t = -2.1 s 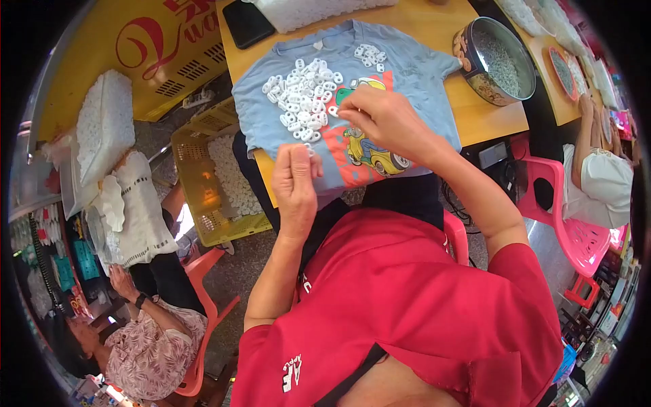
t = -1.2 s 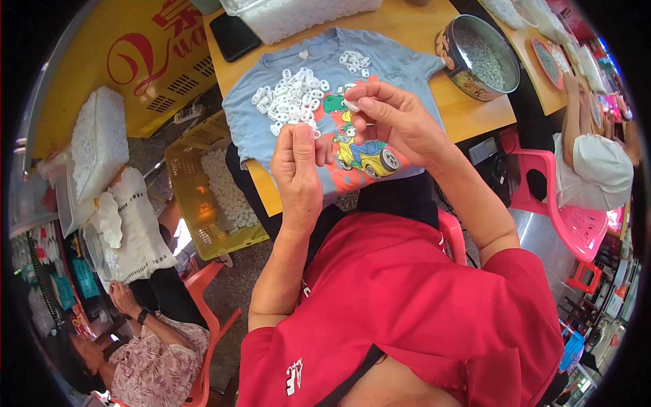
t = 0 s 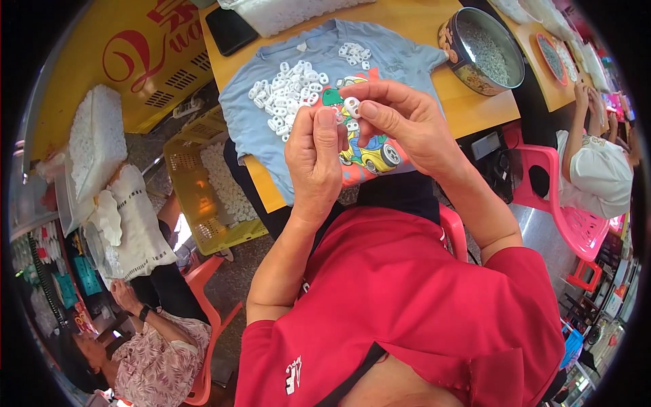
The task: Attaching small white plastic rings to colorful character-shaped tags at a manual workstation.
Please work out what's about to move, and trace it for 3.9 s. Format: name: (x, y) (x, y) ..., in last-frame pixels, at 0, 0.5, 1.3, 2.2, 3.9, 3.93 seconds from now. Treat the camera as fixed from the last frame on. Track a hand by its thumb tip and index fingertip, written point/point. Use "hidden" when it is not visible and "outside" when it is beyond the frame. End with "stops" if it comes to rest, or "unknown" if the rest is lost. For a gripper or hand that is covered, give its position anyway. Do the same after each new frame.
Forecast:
white oval plastic ring shell: (352, 106) (345, 110) (333, 110) (338, 126) hidden hidden
left hand: (325, 112)/(337, 131) (329, 114)/(341, 131) (322, 117)/(334, 127) (333, 138)/(355, 88) (334, 139)/(337, 129) (336, 138)/(338, 130)
right hand: (365, 106)/(344, 97) (358, 112)/(340, 99) (344, 115)/(331, 102) (354, 121)/(334, 118) (401, 88)/(402, 83) (396, 87)/(397, 82)

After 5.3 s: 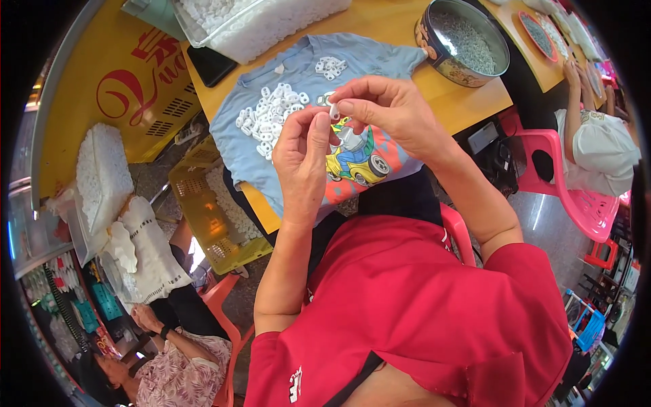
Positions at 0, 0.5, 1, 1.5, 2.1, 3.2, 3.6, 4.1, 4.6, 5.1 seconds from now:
small white plastic insert: (334, 111) (337, 143) (348, 156) (342, 151) (340, 132) (340, 125) (336, 125) (326, 116) (330, 118) (337, 124)
left hand: (329, 119)/(329, 112) (333, 147)/(333, 140) (344, 160)/(345, 154) (338, 154)/(338, 149) (336, 136)/(337, 132) (339, 133)/(337, 127) (336, 132)/(333, 129) (324, 120)/(327, 119) (326, 121)/(331, 120) (334, 130)/(345, 136)
right hand: (345, 106)/(334, 100) (346, 139)/(344, 130) (390, 117)/(390, 111) (401, 102)/(402, 96) (393, 96)/(385, 88) (355, 117)/(347, 118) (351, 121)/(345, 120) (345, 112)/(335, 111) (349, 112)/(339, 107) (348, 117)/(350, 112)

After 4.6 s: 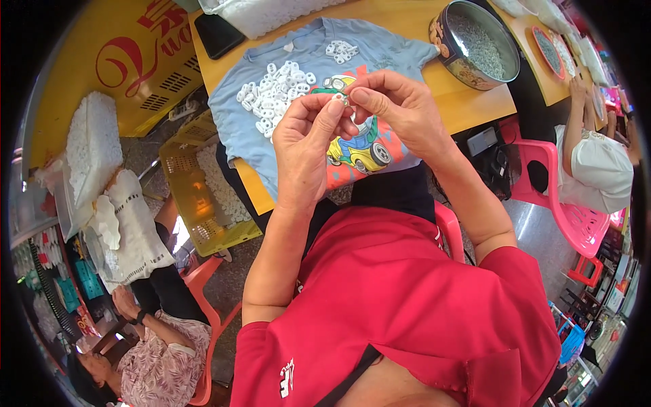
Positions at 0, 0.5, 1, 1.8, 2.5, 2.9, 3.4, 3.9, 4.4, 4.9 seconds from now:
small white plastic insert: (339, 98) (346, 105) (342, 106) (350, 114) (350, 135) (338, 141) (318, 129) (292, 134) (293, 123) (303, 121)
white oval plastic ring shell: hidden hidden hidden hidden hidden hidden (306, 80) (311, 75) (322, 100) (333, 95)
left hand: (335, 101)/(339, 101) (342, 110)/(352, 118) (337, 112)/(347, 120) (343, 116)/(353, 129) (346, 139)/(352, 149) (332, 144)/(343, 153) (316, 133)/(324, 145) (288, 137)/(298, 147) (290, 128)/(305, 120) (297, 128)/(314, 118)
right hand: (359, 94)/(348, 89) (359, 98)/(360, 95) (353, 108)/(352, 102) (364, 118)/(367, 112) (360, 143)/(367, 139) (351, 147)/(357, 139) (327, 108)/(333, 112) (318, 79)/(319, 69) (331, 96)/(329, 107) (343, 97)/(328, 88)

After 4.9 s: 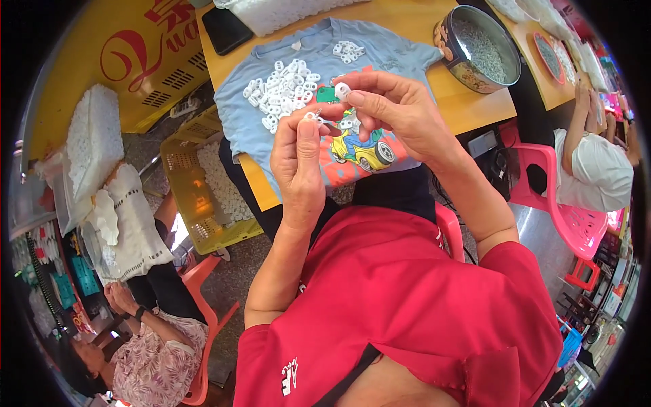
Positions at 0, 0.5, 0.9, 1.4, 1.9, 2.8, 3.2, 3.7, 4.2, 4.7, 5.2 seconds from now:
small white plastic insert: (312, 116) (327, 122) (325, 120) (332, 117) (338, 118) (333, 115) hidden hidden hidden hidden hidden
white oval plastic ring shell: (343, 92) (353, 89) (363, 96) (355, 96) (348, 102) (338, 109) (341, 120) (320, 163) (201, 208) hidden hidden
left hand: (307, 123)/(323, 114) (324, 128)/(337, 119) (324, 126)/(336, 117) (330, 121)/(342, 116) (335, 121)/(345, 120) (330, 123)/(340, 125) (335, 132)/(332, 108) (317, 176)/(337, 121) (272, 151)/(297, 116) (311, 136)/(335, 117) (318, 132)/(336, 116)
right hand: (353, 94)/(337, 86) (368, 87)/(344, 81) (367, 91)/(347, 88) (364, 95)/(349, 84) (360, 104)/(346, 93) (349, 119)/(342, 102) (355, 122)/(342, 111) (336, 161)/(320, 151) (238, 190)/(214, 172) (375, 46)/(374, 42) (365, 51)/(367, 48)

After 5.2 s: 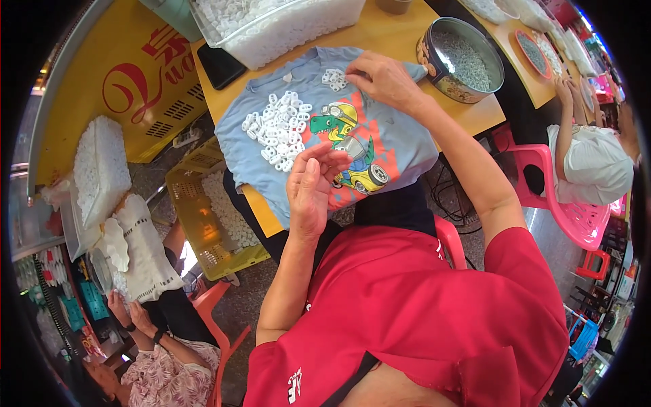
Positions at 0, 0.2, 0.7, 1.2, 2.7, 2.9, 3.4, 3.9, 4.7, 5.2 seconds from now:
small white plastic insert: hidden hidden (354, 71) (355, 122) (345, 146) (344, 147) (335, 139) (333, 138) stops
left hand: (312, 161)/(328, 145) (311, 159)/(329, 143) (320, 139)/(329, 128) (349, 136)/(353, 123) (342, 150)/(343, 148) (340, 150)/(340, 148) (334, 143)/(333, 140) (330, 143)/(330, 139) stops
right hand: (352, 77)/(354, 74) (351, 76)/(354, 72) (360, 69)/(362, 71) (360, 123)/(358, 133) (382, 101)/(383, 96) (371, 98)/(375, 93) (363, 95)/(365, 91) (381, 78)/(383, 74) (371, 91)/(374, 87) (377, 87)/(381, 84)

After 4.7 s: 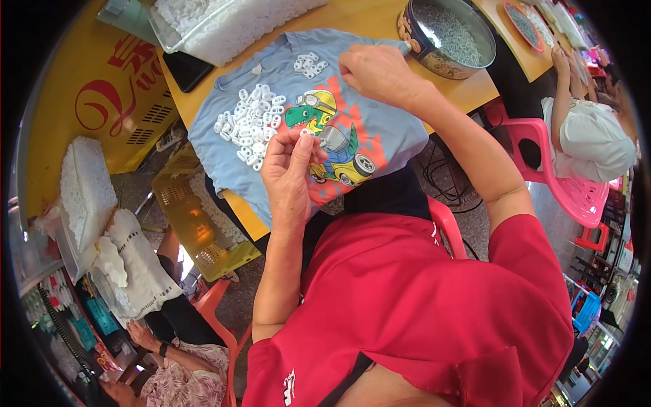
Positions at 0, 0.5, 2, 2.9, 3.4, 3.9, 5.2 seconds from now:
small white plastic insert: (307, 133) (306, 132) (316, 128) (310, 130) (311, 131) (309, 132) (325, 138)
left hand: (306, 137)/(306, 133) (304, 136)/(305, 133) (315, 133)/(313, 129) (312, 135)/(311, 133) (312, 137)/(311, 134) (313, 138)/(311, 135) (323, 146)/(325, 147)
right hand: (350, 73)/(353, 68) (356, 68)/(360, 64) (328, 116)/(324, 113) (323, 119)/(316, 124) (323, 118)/(317, 124) (323, 124)/(317, 127) (345, 145)/(343, 132)

